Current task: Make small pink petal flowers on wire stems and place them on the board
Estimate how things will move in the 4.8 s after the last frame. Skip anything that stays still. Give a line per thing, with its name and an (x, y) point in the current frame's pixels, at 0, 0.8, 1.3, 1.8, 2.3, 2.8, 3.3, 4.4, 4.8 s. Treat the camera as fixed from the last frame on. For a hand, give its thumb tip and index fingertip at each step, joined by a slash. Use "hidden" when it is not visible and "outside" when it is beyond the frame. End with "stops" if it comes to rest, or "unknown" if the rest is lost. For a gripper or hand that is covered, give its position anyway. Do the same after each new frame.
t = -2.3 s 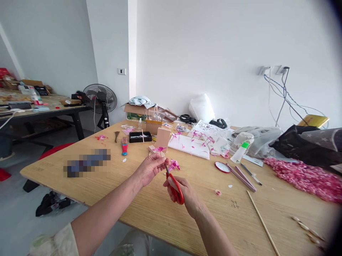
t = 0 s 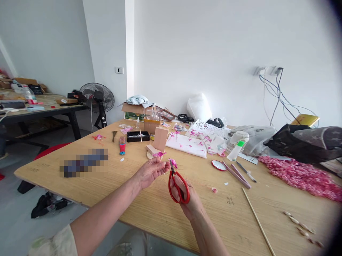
red-handled scissors: (177, 184) (211, 214) (220, 213) stops
pink petal flower on wire stem: (159, 155) (153, 144) (170, 153) (178, 159) (182, 152) (189, 150) (184, 155) (185, 155) (194, 152)
left hand: (165, 164)/(160, 165) (157, 154)/(154, 155) (173, 161)/(170, 166) (175, 166)/(170, 171) (177, 161)/(174, 165) (163, 154)/(164, 159) (178, 161)/(175, 167) (175, 162)/(174, 166) (173, 164)/(170, 166)
right hand: (175, 175)/(170, 186) (216, 214)/(216, 219) (172, 162)/(172, 162) (174, 159)/(175, 164) (176, 154)/(178, 157) (181, 152)/(183, 154) (178, 155)/(180, 159) (179, 157)/(179, 160) (186, 153)/(189, 155)

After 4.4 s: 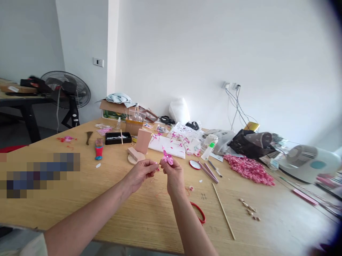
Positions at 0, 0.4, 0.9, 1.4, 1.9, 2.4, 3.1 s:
pink petal flower on wire stem: (168, 159) (177, 155) (172, 155) (170, 158) (166, 158) (171, 155) (174, 130)
left hand: (159, 166)/(157, 170) (157, 168)/(154, 171) (154, 158)/(159, 166) (158, 163)/(156, 168) (159, 164)/(158, 168) (164, 160)/(162, 165) (160, 165)/(157, 170)
right hand: (162, 160)/(162, 163) (169, 156)/(171, 158) (165, 157)/(166, 159) (162, 158)/(164, 160) (159, 160)/(161, 163) (164, 157)/(165, 161) (169, 134)/(170, 135)

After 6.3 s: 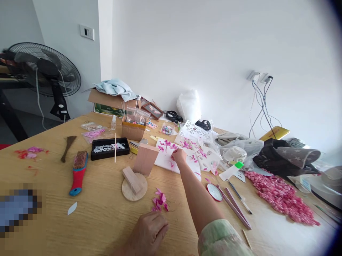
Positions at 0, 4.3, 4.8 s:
left hand: (166, 225)/(165, 235) (176, 246)/(173, 245) (171, 244)/(179, 235)

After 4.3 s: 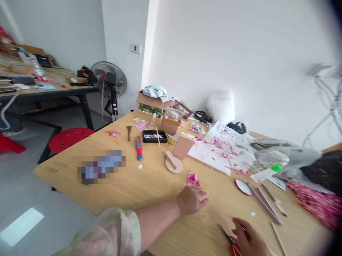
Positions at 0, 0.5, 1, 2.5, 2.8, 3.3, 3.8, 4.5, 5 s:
red-handled scissors: (232, 242) (237, 248) (241, 254) (255, 209) stops
left hand: (209, 201)/(206, 202) (205, 199)/(211, 197) (192, 184)/(198, 179) (195, 176)/(197, 176) (191, 175)/(194, 173) (192, 172)/(192, 172) (203, 180)/(204, 174) (201, 182)/(199, 185) (199, 181)/(196, 183)

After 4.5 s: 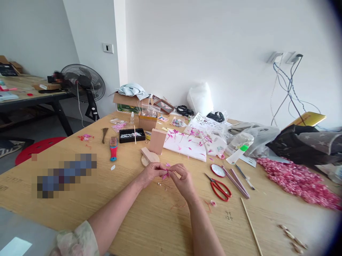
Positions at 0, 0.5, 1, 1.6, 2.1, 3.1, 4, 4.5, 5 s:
bunch of pink wired petals: (166, 173) (166, 173) (166, 171) (165, 169) (164, 174) (166, 176) (158, 180) (159, 177) (163, 176)
left hand: (168, 172)/(168, 175) (167, 171)/(165, 174) (162, 162)/(165, 163) (169, 169)/(168, 169) (169, 171)/(167, 173) (171, 174)/(166, 178) (165, 172)/(168, 176) (162, 167)/(161, 168) (161, 166)/(160, 166)
right hand: (169, 172)/(167, 172) (167, 174)/(167, 178) (170, 171)/(170, 174) (166, 167)/(166, 170) (170, 172)/(169, 161) (175, 165)/(177, 166) (167, 168)/(168, 170) (166, 178)/(165, 179) (169, 184)/(165, 185)

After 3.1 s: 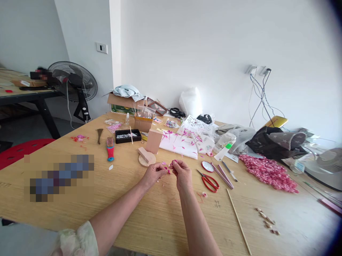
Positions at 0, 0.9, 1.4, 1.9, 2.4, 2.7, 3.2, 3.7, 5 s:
small pink petal sprig on wire: hidden hidden (158, 159) (158, 159) (156, 158) (155, 156) (157, 158) (160, 158) (165, 164)
left hand: (170, 170)/(165, 174) (164, 168)/(166, 172) (161, 164)/(159, 165) (159, 163)/(159, 164) (158, 162)/(158, 164) (157, 159)/(156, 162) (161, 162)/(158, 165) (162, 163)/(162, 163) (165, 166)/(167, 166)
right hand: (173, 162)/(174, 163) (165, 165)/(166, 166) (164, 174)/(163, 175) (166, 181)/(162, 182) (158, 180)/(156, 179) (158, 177)/(156, 179) (169, 161)/(168, 159) (169, 162)/(169, 164) (167, 164)/(166, 168)

